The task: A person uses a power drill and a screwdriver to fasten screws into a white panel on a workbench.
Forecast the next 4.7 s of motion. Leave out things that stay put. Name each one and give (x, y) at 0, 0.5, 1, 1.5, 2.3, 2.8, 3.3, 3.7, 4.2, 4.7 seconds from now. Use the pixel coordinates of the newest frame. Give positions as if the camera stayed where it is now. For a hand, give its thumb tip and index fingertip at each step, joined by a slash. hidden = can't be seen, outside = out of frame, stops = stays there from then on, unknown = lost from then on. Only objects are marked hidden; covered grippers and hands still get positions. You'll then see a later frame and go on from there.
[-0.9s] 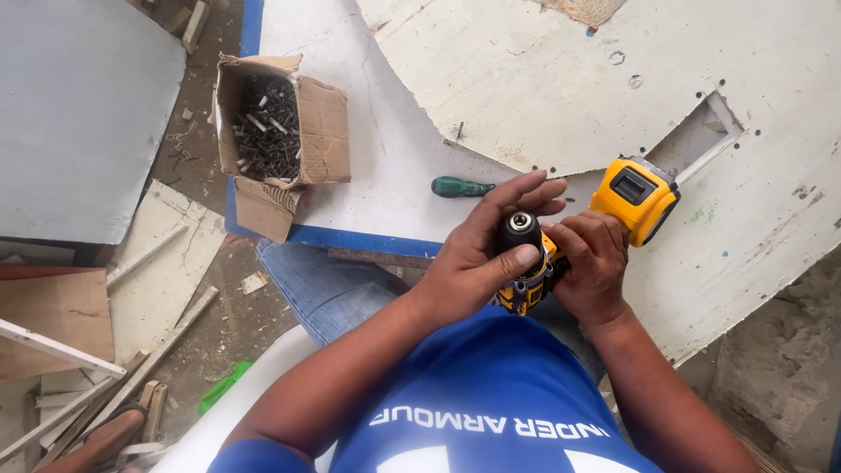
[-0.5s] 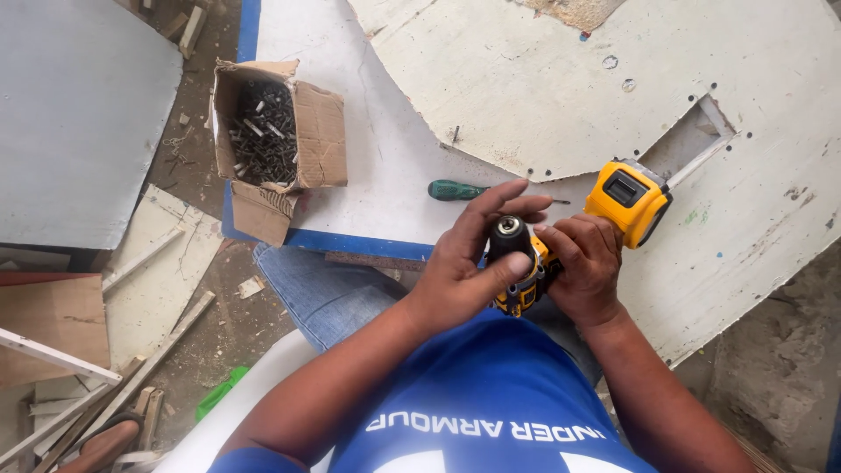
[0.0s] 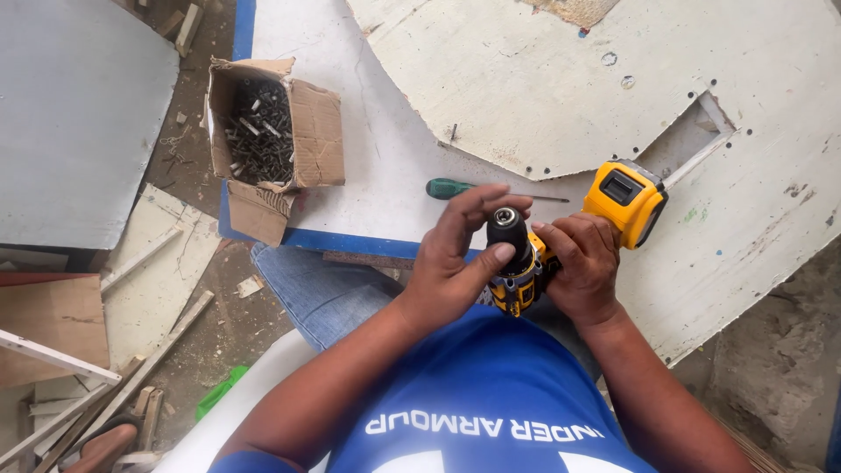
left hand: (520, 250)/(500, 185) (522, 250)/(475, 178) (530, 276)/(477, 172) (520, 266)/(508, 185) (530, 264)/(475, 173) (528, 263)/(503, 217) (529, 269)/(499, 222) (526, 258)/(494, 233) (547, 299)/(512, 264) (538, 288)/(509, 254)

